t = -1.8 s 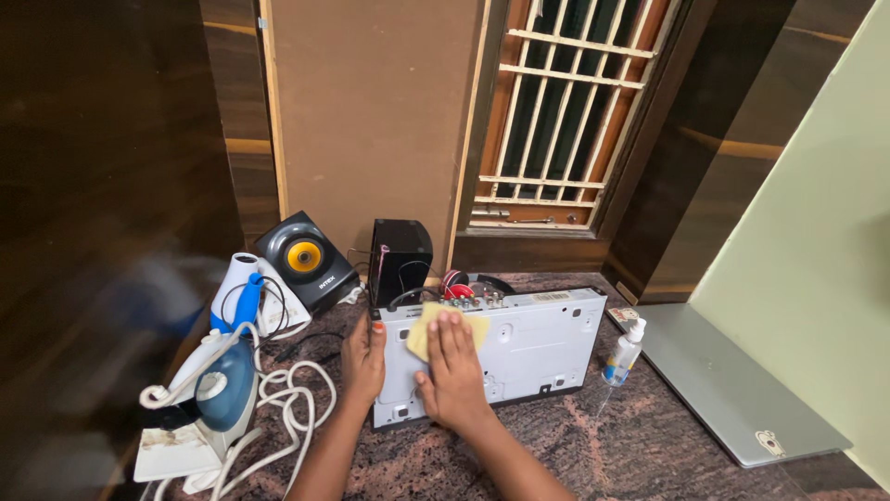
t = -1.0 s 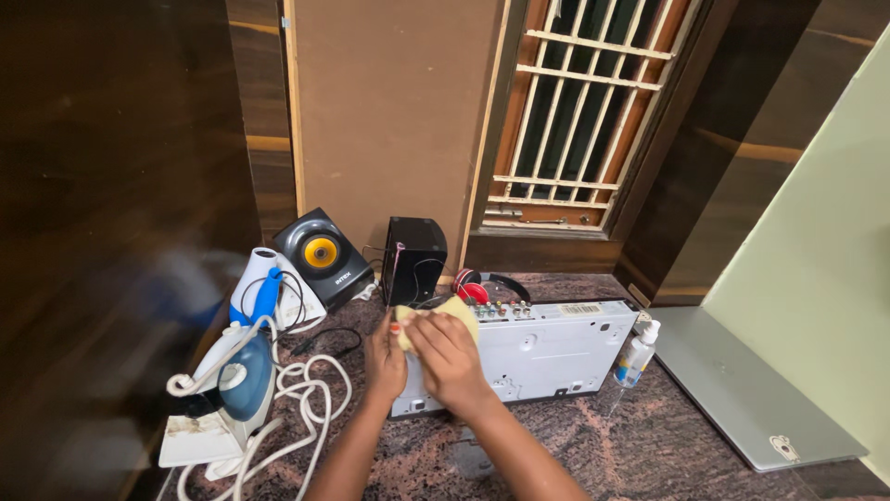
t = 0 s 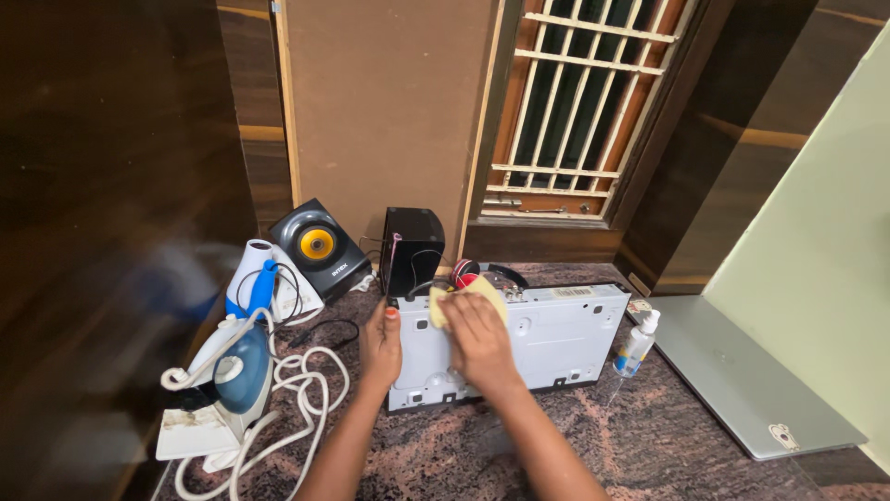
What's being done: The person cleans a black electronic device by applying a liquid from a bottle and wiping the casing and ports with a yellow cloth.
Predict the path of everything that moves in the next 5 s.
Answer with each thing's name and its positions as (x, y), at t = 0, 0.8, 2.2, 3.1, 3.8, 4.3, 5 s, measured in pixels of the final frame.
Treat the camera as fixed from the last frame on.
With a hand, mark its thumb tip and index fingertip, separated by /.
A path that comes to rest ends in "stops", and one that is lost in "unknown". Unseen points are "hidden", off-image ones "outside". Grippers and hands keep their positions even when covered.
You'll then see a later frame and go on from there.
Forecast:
yellow cloth: (469, 301) (441, 328) (506, 321) (493, 322) (586, 291) (589, 294) (615, 292)
left hand: (394, 311)/(401, 295) (384, 304)/(395, 314) (404, 306)/(403, 307) (404, 309)/(404, 309) (406, 302)/(394, 284) (554, 297)/(532, 283) (536, 286)/(518, 298)
right hand: (448, 319)/(443, 295) (418, 364)/(403, 337) (473, 349)/(496, 307) (468, 360)/(478, 312) (563, 299)/(567, 293) (565, 302)/(568, 292) (602, 299)/(600, 284)

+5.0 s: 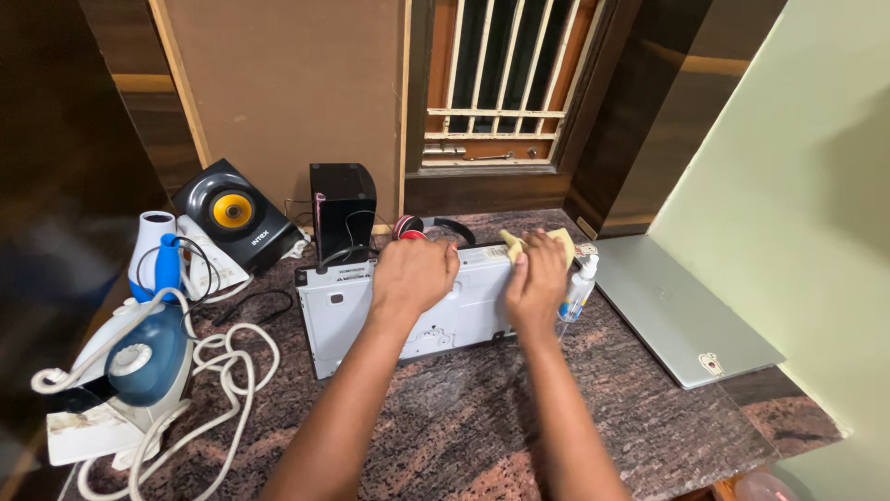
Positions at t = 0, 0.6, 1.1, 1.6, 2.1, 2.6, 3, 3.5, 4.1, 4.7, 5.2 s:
yellow cloth: (538, 245) (540, 251) (538, 248) (544, 243) (538, 242) (538, 243) (497, 248) (507, 254) (501, 273) (532, 266) (471, 287)
right hand: (525, 253)/(523, 237) (521, 252)/(518, 243) (520, 253)/(515, 244) (531, 250)/(523, 242) (526, 253)/(519, 250) (528, 250)/(517, 239) (479, 265)/(474, 253) (487, 268)/(485, 253) (476, 295)/(477, 277) (512, 284)/(529, 253) (462, 310)/(455, 284)

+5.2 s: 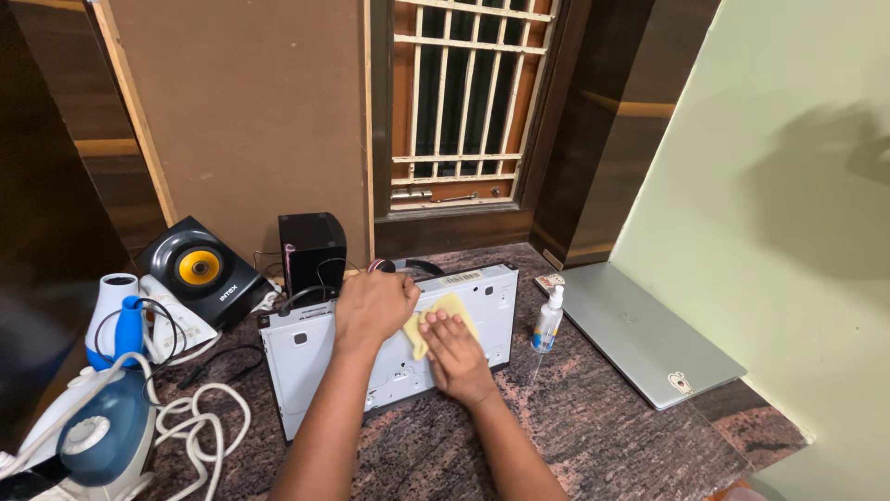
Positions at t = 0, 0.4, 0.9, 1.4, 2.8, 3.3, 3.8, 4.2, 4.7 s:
yellow cloth: (439, 323) (467, 312) (483, 304) (476, 305) (473, 289) (489, 290) (493, 289) (507, 292) (514, 291)
left hand: (410, 278)/(401, 292) (409, 278)/(398, 292) (410, 281)/(401, 291) (407, 281)/(399, 293) (410, 283)/(402, 295) (409, 284)/(401, 297) (409, 285)/(400, 297) (411, 283)/(400, 282) (483, 283)/(456, 283)
right hand: (432, 346)/(424, 321) (458, 325)/(459, 311) (487, 310)/(492, 311) (480, 314)/(474, 314) (467, 301)/(464, 301) (489, 301)/(491, 298) (497, 299)/(496, 296) (507, 298)/(511, 296) (513, 296)/(517, 292)

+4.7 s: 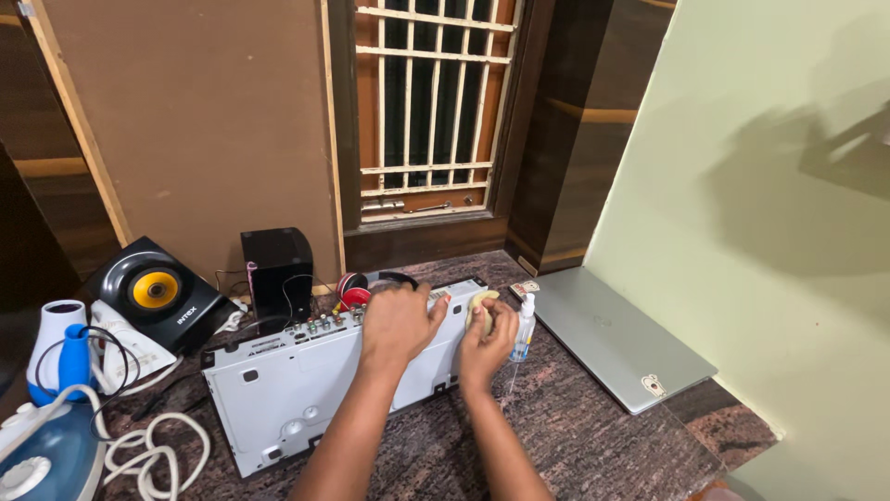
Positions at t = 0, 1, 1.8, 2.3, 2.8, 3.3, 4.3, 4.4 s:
yellow cloth: (480, 303) (475, 304) (463, 310) (451, 315) (450, 319) (452, 326) (470, 341) (470, 324)
right hand: (479, 309)/(484, 304) (478, 311)/(477, 311) (464, 317)/(466, 317) (454, 325)/(454, 320) (451, 326)/(454, 323) (456, 328)/(456, 325) (471, 337)/(477, 338) (471, 323)/(476, 325)

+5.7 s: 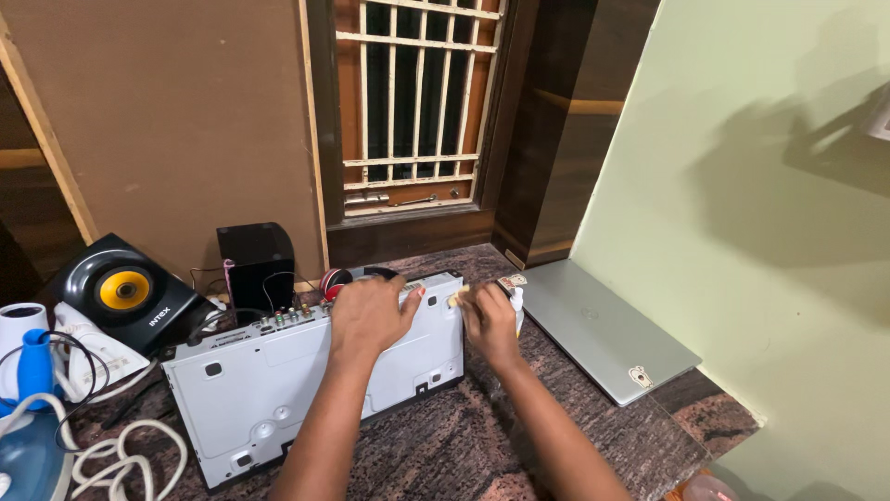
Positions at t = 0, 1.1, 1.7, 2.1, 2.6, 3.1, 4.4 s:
yellow cloth: (458, 301) (464, 289) (440, 297) (443, 297) (446, 296) (454, 295) (422, 347)
right hand: (463, 300)/(468, 299) (472, 290)/(470, 289) (445, 298)/(441, 300) (447, 295)/(445, 297) (453, 293)/(452, 294) (461, 290)/(459, 291) (427, 352)/(426, 346)

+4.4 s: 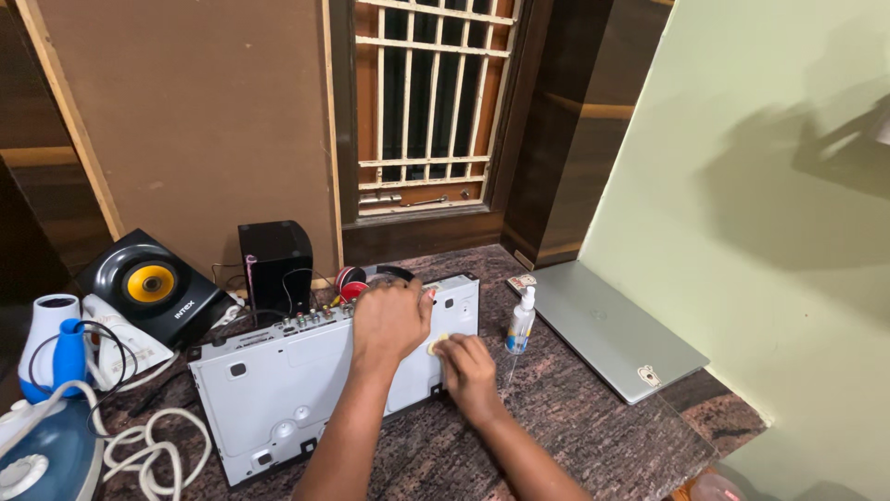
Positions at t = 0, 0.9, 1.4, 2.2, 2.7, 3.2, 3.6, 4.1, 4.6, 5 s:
silver and black DVD player: (343, 373) (345, 372) (351, 371) (360, 368) (382, 357) stops
yellow cloth: (439, 345) (433, 307) (429, 284) (440, 287) (445, 276) (407, 328) (408, 335) (416, 329) (407, 341) (350, 353)
left hand: (431, 294)/(412, 295) (431, 295)/(413, 293) (430, 305)/(416, 295) (236, 360)/(240, 332) (281, 349)/(282, 337) (291, 367)/(286, 338) (292, 371)/(292, 347) (295, 374)/(295, 349) (294, 371)/(291, 347) (278, 367)/(288, 351)
right hand: (444, 350)/(444, 344) (424, 358)/(421, 350) (440, 283)/(439, 281) (454, 282)/(447, 284) (437, 314)/(446, 282) (406, 343)/(404, 325) (409, 353)/(405, 333) (422, 349)/(418, 326) (400, 361)/(398, 351) (347, 371)/(334, 351)

